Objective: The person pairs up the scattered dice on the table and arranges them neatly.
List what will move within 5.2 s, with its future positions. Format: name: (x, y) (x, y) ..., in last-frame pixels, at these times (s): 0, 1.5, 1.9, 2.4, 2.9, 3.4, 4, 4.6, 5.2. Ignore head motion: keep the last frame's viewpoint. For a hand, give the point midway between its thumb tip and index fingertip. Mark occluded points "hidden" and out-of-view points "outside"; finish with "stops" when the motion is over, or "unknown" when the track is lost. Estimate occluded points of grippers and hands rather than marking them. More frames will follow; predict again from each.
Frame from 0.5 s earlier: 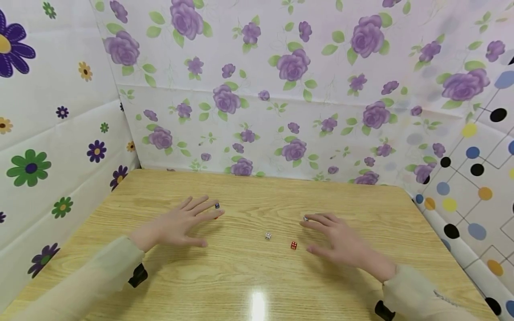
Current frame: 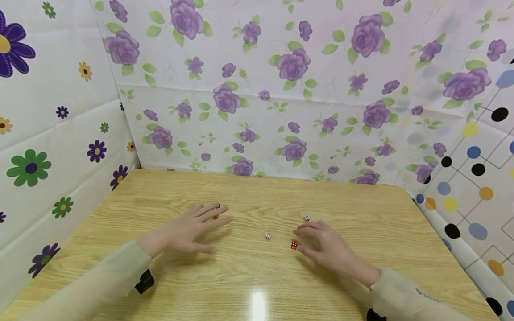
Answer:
red die: (294, 245) (293, 247) (290, 250) (286, 254) (281, 258) (279, 260) stops
right hand: (292, 238) (289, 245) (287, 249) (283, 252) (278, 256) stops

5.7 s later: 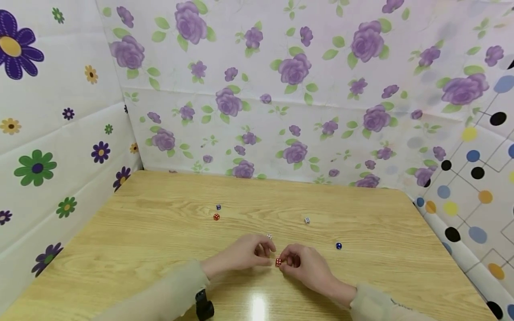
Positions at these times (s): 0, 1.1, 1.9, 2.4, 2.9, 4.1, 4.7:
red die: (216, 217) (216, 217) (217, 218) (229, 233) (244, 242) (266, 259) (272, 261)
left hand: (270, 255) (215, 214) (215, 217) (228, 231) (242, 241) (262, 257) (266, 259)

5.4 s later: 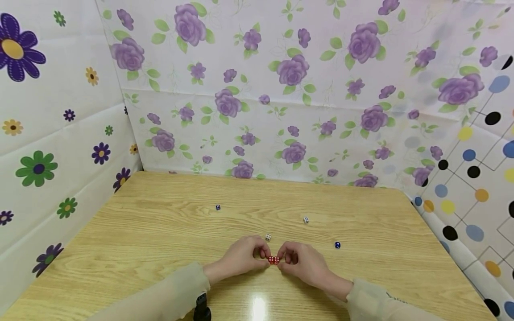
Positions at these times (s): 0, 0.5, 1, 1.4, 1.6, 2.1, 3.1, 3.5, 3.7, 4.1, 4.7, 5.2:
white die: (268, 237) (268, 237) (268, 237) (268, 237) (268, 237) (268, 237) (268, 237) (268, 237) (267, 237) (268, 240) (270, 246) (270, 247)
left hand: (266, 258) (266, 258) (266, 258) (266, 259) (266, 259) (266, 258) (263, 231) (265, 235) (265, 235) (265, 238) (267, 244) (267, 246)

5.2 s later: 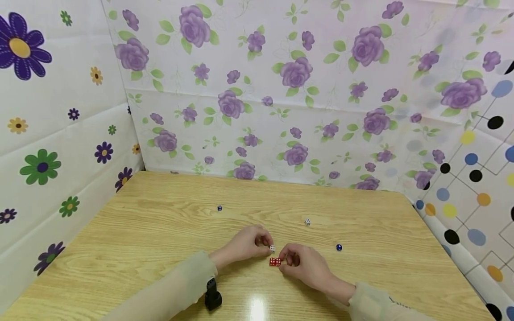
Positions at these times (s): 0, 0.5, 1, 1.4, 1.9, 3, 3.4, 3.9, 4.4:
white die: (307, 222) (307, 222) (307, 222) (307, 222) (307, 222) (305, 225) (298, 234) (287, 243) (283, 246)
right hand: (276, 261) (276, 261) (276, 261) (288, 247) (307, 214) (301, 225) (294, 233) (283, 242) (279, 246)

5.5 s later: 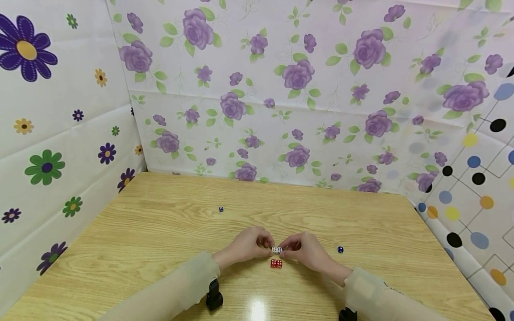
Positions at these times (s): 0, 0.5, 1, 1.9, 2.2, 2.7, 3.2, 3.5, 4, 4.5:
dark blue die: (341, 250) (341, 250) (341, 250) (341, 250) (341, 250) (341, 250) (341, 249) (338, 249) (329, 248) (315, 245)
right hand: (276, 250) (275, 250) (276, 250) (304, 228) (323, 227) (334, 242) (335, 246) (333, 246) (324, 246) (311, 244)

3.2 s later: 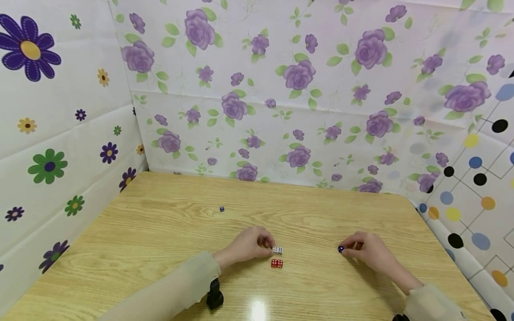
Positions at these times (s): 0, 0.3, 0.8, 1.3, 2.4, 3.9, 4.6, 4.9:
dark blue die: (341, 249) (339, 249) (330, 248) (316, 245) (286, 237) (281, 238) stops
right hand: (335, 246) (334, 247) (324, 246) (312, 244) (282, 236) (277, 236) stops

